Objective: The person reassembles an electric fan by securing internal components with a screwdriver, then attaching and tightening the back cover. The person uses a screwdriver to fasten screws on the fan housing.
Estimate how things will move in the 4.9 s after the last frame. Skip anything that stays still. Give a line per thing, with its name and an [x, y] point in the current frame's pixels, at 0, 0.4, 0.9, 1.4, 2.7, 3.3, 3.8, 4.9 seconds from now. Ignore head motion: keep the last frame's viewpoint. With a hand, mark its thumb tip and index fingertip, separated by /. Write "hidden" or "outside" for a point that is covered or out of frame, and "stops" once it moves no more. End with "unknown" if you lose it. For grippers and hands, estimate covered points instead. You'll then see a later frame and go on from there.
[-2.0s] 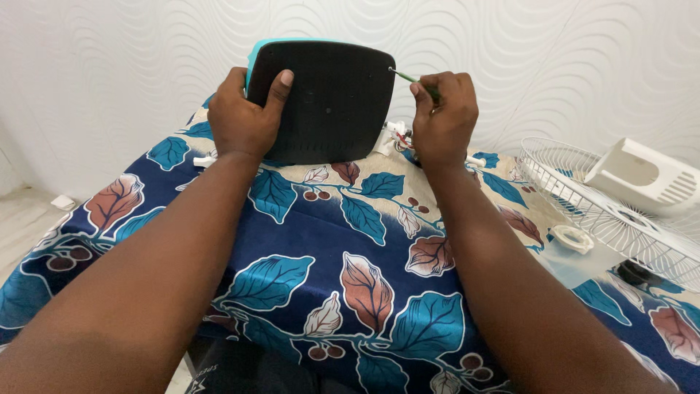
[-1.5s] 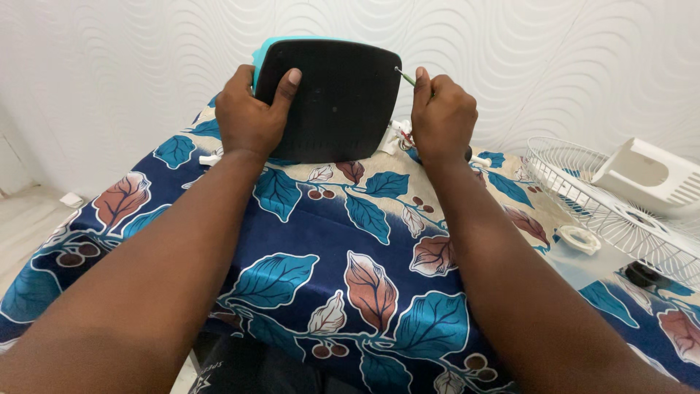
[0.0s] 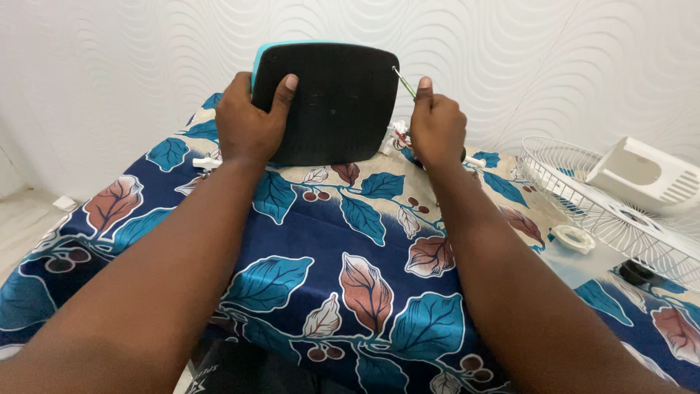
black and teal fan base: [324, 105] [310, 100] stops
green-handled screwdriver: [413, 93] [377, 97] [340, 144] [343, 165] stops
small silver screw: [394, 68] [372, 61] stops
small silver screw: hidden hidden hidden hidden hidden hidden [208, 174] [230, 163]
left hand: [297, 78]/[266, 96] [272, 68]/[248, 88] [269, 92]/[242, 108] [227, 96]/[229, 111] [218, 195]/[203, 165] [198, 175]/[209, 168] [201, 179]/[203, 176] [232, 173]/[220, 165]
right hand: [424, 77]/[420, 119] [379, 99]/[389, 127] [335, 147]/[346, 159] [325, 176]/[336, 173] [322, 177]/[334, 173] [321, 175]/[334, 172] [322, 176]/[334, 174] [327, 166]/[335, 170]

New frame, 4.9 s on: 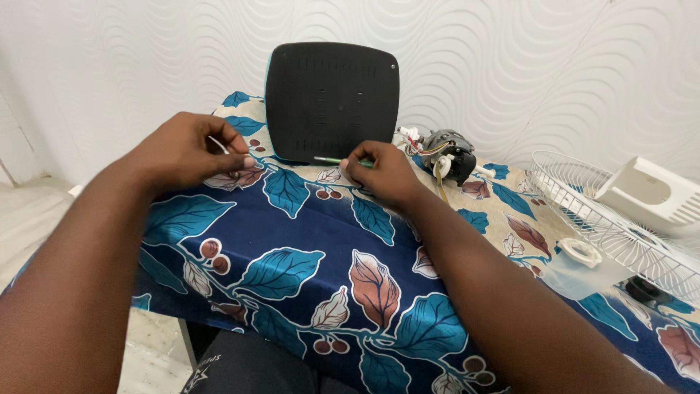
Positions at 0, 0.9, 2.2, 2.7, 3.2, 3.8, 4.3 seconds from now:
green-handled screwdriver: [359, 163] [381, 137] [392, 147] [401, 130] [390, 137] [397, 147] [400, 147]
small silver screw: [250, 156] [370, 142] hidden hidden hidden [375, 154] [379, 151]
left hand: [252, 166]/[242, 157] [372, 147]/[365, 147] [279, 72]/[280, 105] [279, 70]/[280, 105] [279, 71]/[279, 104] [268, 69]/[272, 104] [259, 67]/[271, 104]
right hand: [343, 166]/[351, 170] [374, 142]/[371, 144] [372, 151]/[376, 147] [395, 127]/[405, 137] [384, 142]/[397, 148] [374, 158]/[386, 155] [379, 155]/[389, 157]

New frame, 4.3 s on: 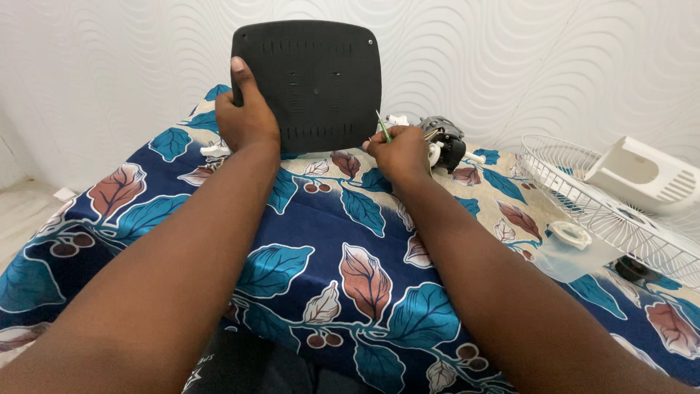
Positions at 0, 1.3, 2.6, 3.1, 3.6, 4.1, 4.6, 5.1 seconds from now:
green-handled screwdriver: [387, 137] [387, 137] [384, 138] [385, 137] [374, 135] [382, 136] [381, 138] [371, 134]
right hand: [366, 146]/[377, 147] [367, 134]/[381, 142] [377, 139]/[381, 139] [377, 141]/[380, 139] [376, 134]/[379, 138] [381, 134]/[379, 126] [372, 140]/[386, 127] [371, 126]/[384, 145]

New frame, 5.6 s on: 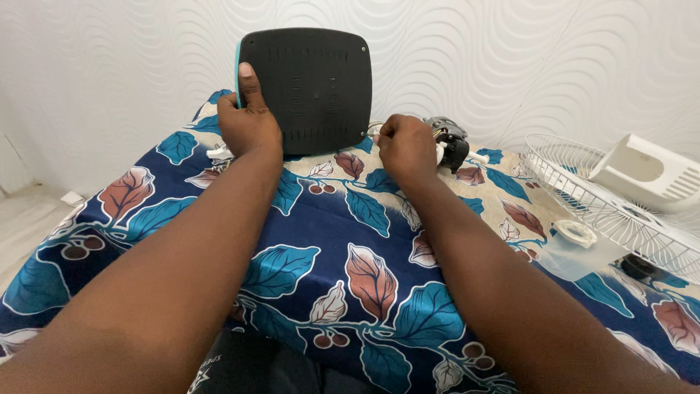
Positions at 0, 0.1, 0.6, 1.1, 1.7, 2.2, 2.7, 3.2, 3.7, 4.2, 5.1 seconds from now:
green-handled screwdriver: [375, 137] [376, 137] [388, 139] [376, 136] [375, 137] [383, 144] [385, 139] [379, 142] [378, 148] [364, 158] [375, 173]
left hand: [246, 67]/[254, 103] [248, 66]/[254, 102] [247, 65]/[255, 103] [250, 64]/[255, 102] [251, 66]/[254, 102] [254, 68]/[254, 102] [257, 68]/[258, 103] [259, 72]/[260, 107] [272, 66]/[261, 108] [262, 90]/[255, 117] [259, 90]/[253, 118]
right hand: [376, 136]/[383, 136] [377, 127]/[387, 139] [381, 141]/[388, 131] [375, 130]/[386, 149] [375, 137]/[382, 140] [378, 147]/[383, 149] [379, 138]/[385, 139] [381, 141]/[388, 151] [375, 153]/[382, 159] [353, 162]/[372, 165] [269, 204]/[243, 176]

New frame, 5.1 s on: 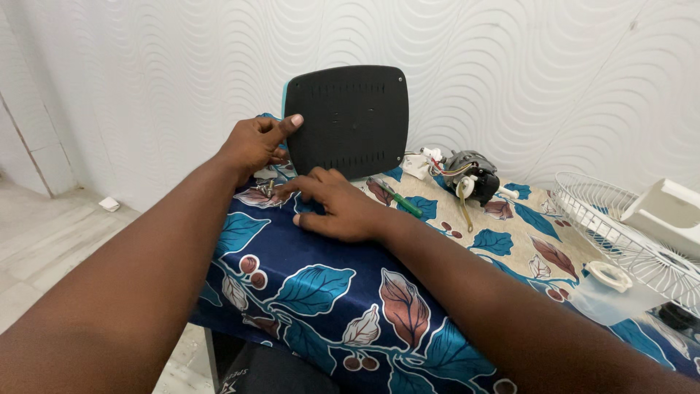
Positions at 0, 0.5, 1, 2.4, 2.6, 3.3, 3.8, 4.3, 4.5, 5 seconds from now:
green-handled screwdriver: [399, 199] [399, 199] [399, 199] [399, 199] [399, 199] [399, 199] [399, 199] [387, 189] [382, 185] [371, 176]
small silver screw: hidden hidden [288, 200] [324, 174] [321, 173] [314, 168] stops
left hand: [299, 118]/[290, 142] [299, 120]/[287, 144] [300, 119]/[290, 144] [316, 125]/[305, 145] [317, 127]/[305, 151] [308, 117]/[301, 148] [316, 125]/[303, 153] [318, 130]/[303, 149] [315, 128]/[297, 138] [313, 129]/[291, 130]
right hand: [301, 225]/[278, 196] [274, 210]/[259, 184] [289, 210]/[283, 198] [324, 177]/[325, 171] [322, 176]/[324, 170] [317, 173]/[319, 167] [315, 174]/[321, 168] [329, 175]/[343, 173] [369, 179]/[384, 172] [369, 180]/[367, 174]

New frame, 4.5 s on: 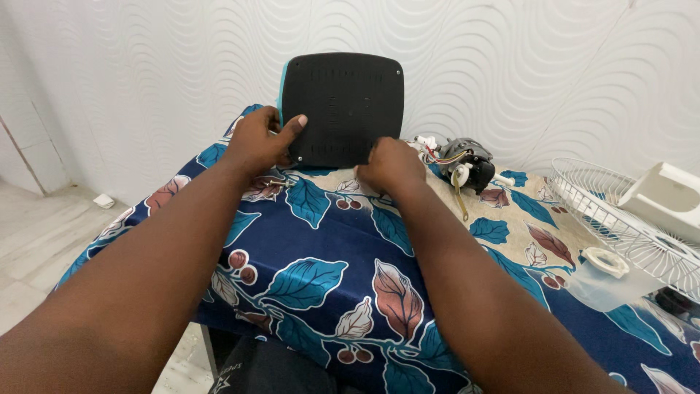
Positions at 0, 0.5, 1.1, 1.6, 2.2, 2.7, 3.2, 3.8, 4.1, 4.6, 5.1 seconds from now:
green-handled screwdriver: [376, 177] [362, 167] [337, 164] [338, 164] [336, 161] [320, 159] [326, 160] [335, 159] [323, 161] [337, 159] [341, 161]
left hand: [303, 119]/[286, 130] [302, 120]/[280, 122] [308, 132]/[284, 131] stops
right hand: [360, 171]/[376, 163] [361, 172]/[359, 166] [332, 171]/[330, 159] [331, 169]/[331, 159] [328, 166]/[327, 158] [325, 156]/[325, 154] [324, 160]/[331, 161] [327, 163]/[334, 155] [321, 148]/[331, 162] [318, 157]/[336, 160] [329, 164]/[340, 156]

